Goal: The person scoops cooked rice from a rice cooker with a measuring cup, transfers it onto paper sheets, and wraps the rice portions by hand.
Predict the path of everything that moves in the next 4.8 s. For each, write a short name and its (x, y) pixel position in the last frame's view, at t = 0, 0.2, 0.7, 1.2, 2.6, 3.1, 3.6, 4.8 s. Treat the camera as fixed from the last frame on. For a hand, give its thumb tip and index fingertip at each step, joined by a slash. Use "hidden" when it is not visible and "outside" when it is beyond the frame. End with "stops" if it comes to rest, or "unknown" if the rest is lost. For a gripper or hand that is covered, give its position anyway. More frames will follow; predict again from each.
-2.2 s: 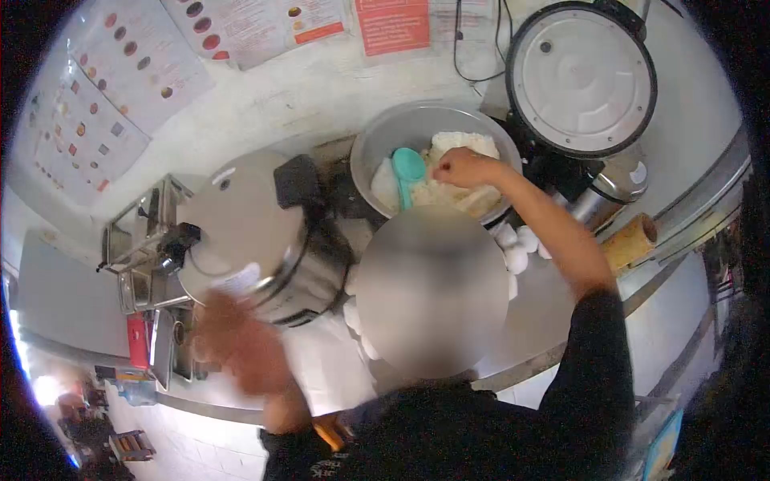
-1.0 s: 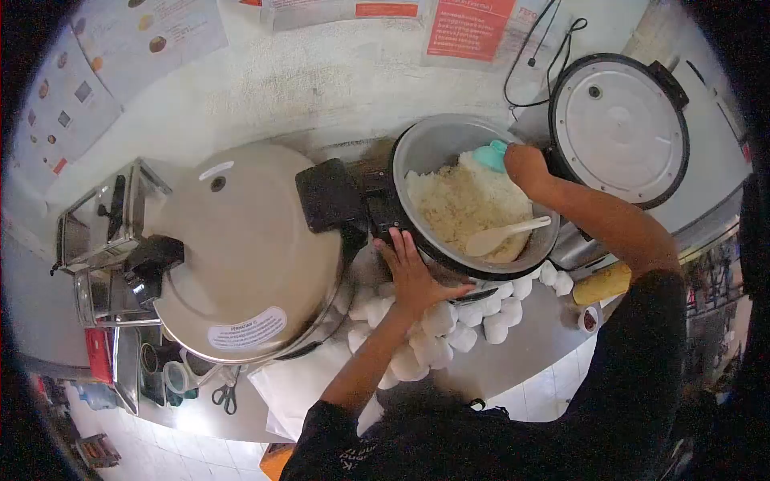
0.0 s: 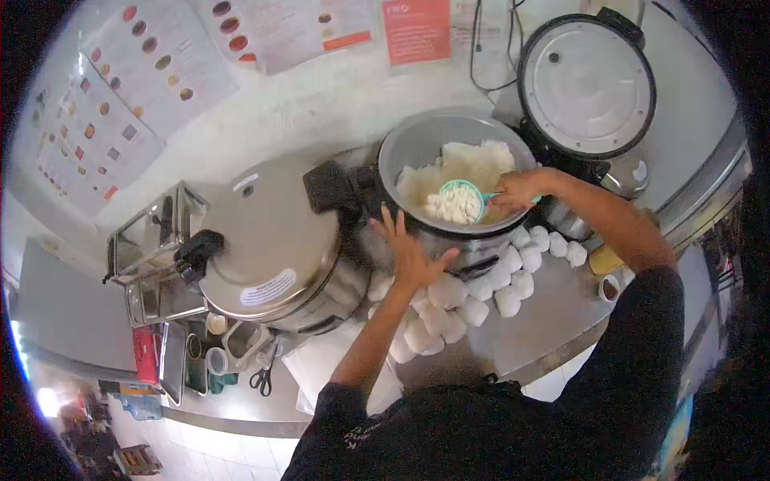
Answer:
teal measuring cup: (462, 200) (487, 150) (458, 139) (437, 179) (414, 186) (386, 329) (377, 267) hidden
white rice paddle: (490, 205) (490, 205) (483, 184) (473, 155) hidden hidden hidden hidden
left hand: (456, 254)/(408, 211) (490, 238)/(472, 218) (454, 173)/(453, 162) (429, 213)/(426, 203) (421, 229)/(398, 214) (341, 420)/(336, 404) (330, 417)/(330, 414) (340, 417)/(333, 409)
right hand: (495, 208)/(506, 210) (517, 174)/(509, 188) (487, 200)/(498, 189) (507, 157)/(518, 158) (487, 177)/(495, 159) (384, 356)/(386, 339) (376, 314)/(389, 295) (366, 400)/(362, 391)

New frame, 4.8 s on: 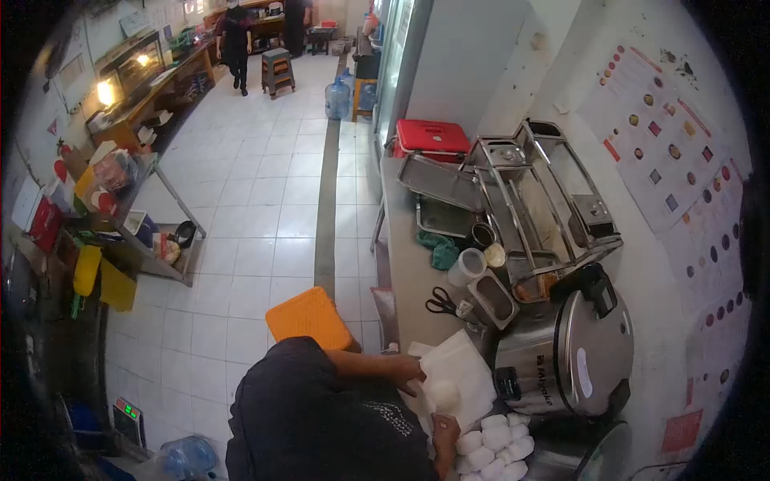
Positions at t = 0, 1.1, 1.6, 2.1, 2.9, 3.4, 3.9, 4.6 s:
white paper rice wrapper: (443, 392) (442, 392) (460, 395) (444, 404) (448, 401) (452, 402) (488, 415) (473, 463)
left hand: (412, 392)/(418, 382) (454, 360)/(453, 357) (438, 405)/(453, 406) (433, 396)/(446, 395) (442, 384)/(440, 382) (441, 400)/(458, 392) (469, 429)/(494, 415) (479, 468)/(492, 444)
right hand: (429, 418)/(439, 414) (451, 413)/(452, 418) (466, 407)/(470, 410) (435, 424)/(443, 417) (435, 416)/(435, 417) (444, 413)/(457, 405) (480, 409)/(502, 405) (464, 460)/(492, 455)

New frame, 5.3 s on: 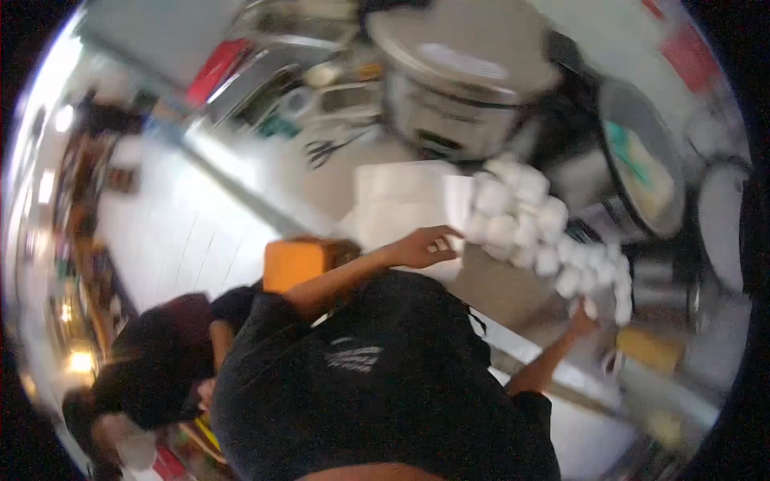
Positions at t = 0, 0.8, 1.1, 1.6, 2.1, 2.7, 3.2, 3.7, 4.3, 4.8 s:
white paper rice wrapper: (584, 308) (586, 315) (586, 315) (586, 315) (588, 315) (598, 301) stops
left hand: (453, 256)/(461, 237) (504, 271)/(519, 255) (517, 288)/(520, 277) (535, 317)/(533, 309) (539, 325)/(544, 318) outside (440, 455)/(452, 455) (505, 286)/(518, 282) (510, 251)/(522, 240) (532, 259)/(545, 248)
right hand: (581, 295)/(594, 300) (312, 458)/(264, 422) (349, 453)/(295, 416) (444, 334)/(427, 297) (590, 319)/(599, 326) (573, 314)/(586, 334) (559, 293)/(574, 304) (654, 233)/(669, 232) (662, 193)/(669, 183) (625, 168)/(630, 164)

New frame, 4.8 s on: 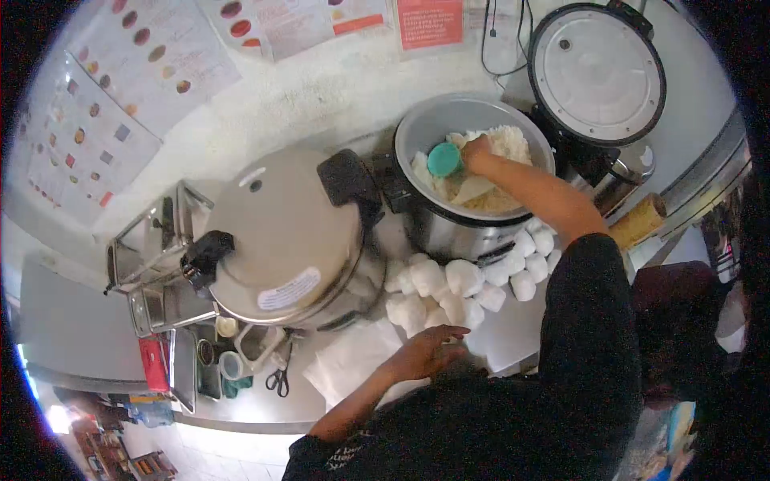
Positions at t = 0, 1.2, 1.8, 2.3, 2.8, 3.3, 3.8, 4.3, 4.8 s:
teal measuring cup: (444, 160) (459, 195) (487, 142) (554, 115) (443, 108) (447, 139) (453, 165) (465, 165) (465, 158)
white rice paddle: (474, 189) (474, 189) (474, 189) (474, 189) (475, 143) (465, 149) (455, 156) (469, 155) (486, 141)
left hand: (460, 353)/(465, 332) (490, 240)/(426, 217) (495, 334)/(492, 292) (485, 149)/(479, 155) (450, 149)/(440, 123) (439, 183)/(436, 178) (447, 195)/(442, 197) (454, 197)/(450, 197) (461, 204)/(454, 196)
right hand: (473, 169)/(473, 159) (474, 196)/(486, 184) (513, 176)/(506, 189) (507, 141)/(502, 140) (465, 142)/(457, 137) (474, 139)/(470, 130) (481, 168)/(493, 174) (491, 158)/(506, 162) (515, 158)/(512, 152)

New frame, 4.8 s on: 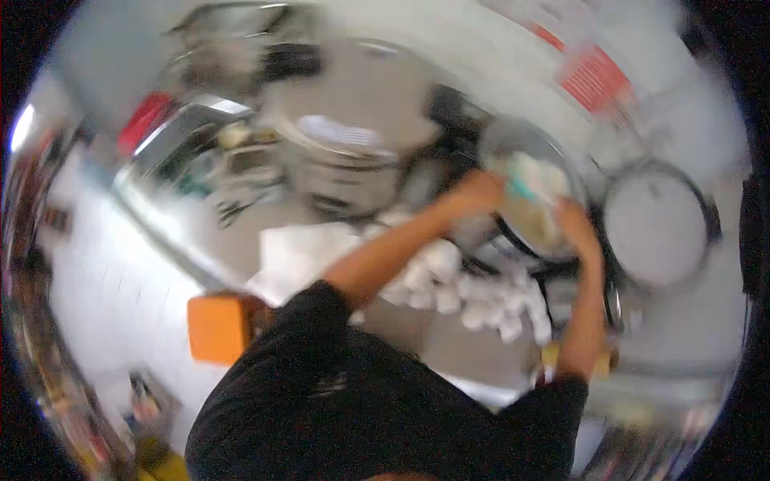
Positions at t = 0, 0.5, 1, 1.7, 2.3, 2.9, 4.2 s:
teal measuring cup: (525, 180) (536, 160) (515, 155) (329, 266) (553, 234) (512, 198) (512, 198)
white rice paddle: (547, 186) (530, 164) (571, 208) hidden hidden hidden hidden
left hand: (497, 203)/(496, 195) (517, 186)/(513, 182) (504, 195)/(481, 161) (268, 305)/(274, 295) (270, 288)/(271, 285) (271, 294)/(273, 278) (268, 243)/(270, 240)
right hand: (559, 211)/(559, 208) (540, 187)/(549, 186) (581, 213)/(594, 206) (328, 287)/(336, 265) (517, 253)/(539, 246) (312, 313)/(313, 305) (324, 283)/(338, 290)

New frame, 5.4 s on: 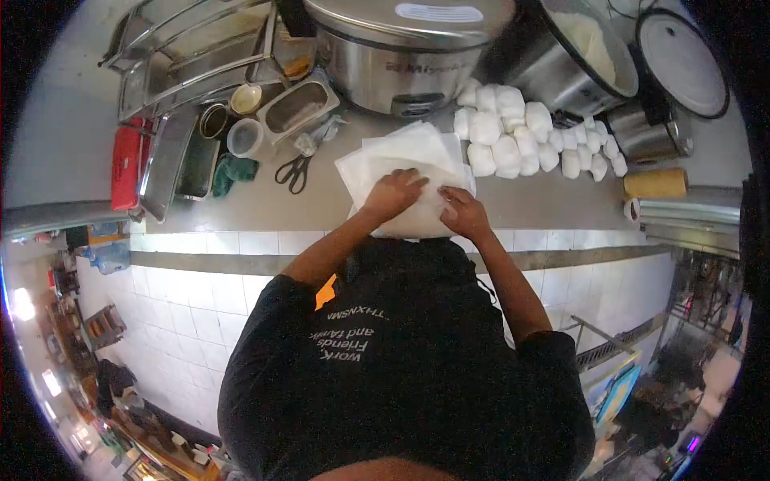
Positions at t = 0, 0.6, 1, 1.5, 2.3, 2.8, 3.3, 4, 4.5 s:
teal measuring cup: (578, 52) (578, 52) (578, 52) (578, 52) (578, 52) (578, 52) (578, 52) (578, 52) (628, 114)
white paper rice wrapper: (421, 196) (433, 160) (432, 180) (441, 177) (541, 201) (556, 179) (563, 182) stops
left hand: (417, 200)/(426, 182) (409, 156)/(407, 151) (413, 191)/(413, 165) (450, 206)/(437, 177) (451, 215)/(455, 195) (442, 205)/(441, 176) (434, 208)/(428, 177) (434, 154)/(398, 120) (633, 113)/(628, 91)
right hand: (447, 206)/(441, 193) (443, 173)/(450, 166) (441, 191)/(442, 185) (426, 193)/(429, 180) (533, 197)/(544, 186) (548, 177)/(571, 177) (597, 154)/(619, 151) (567, 34)/(566, 34) (695, 108)/(692, 75)

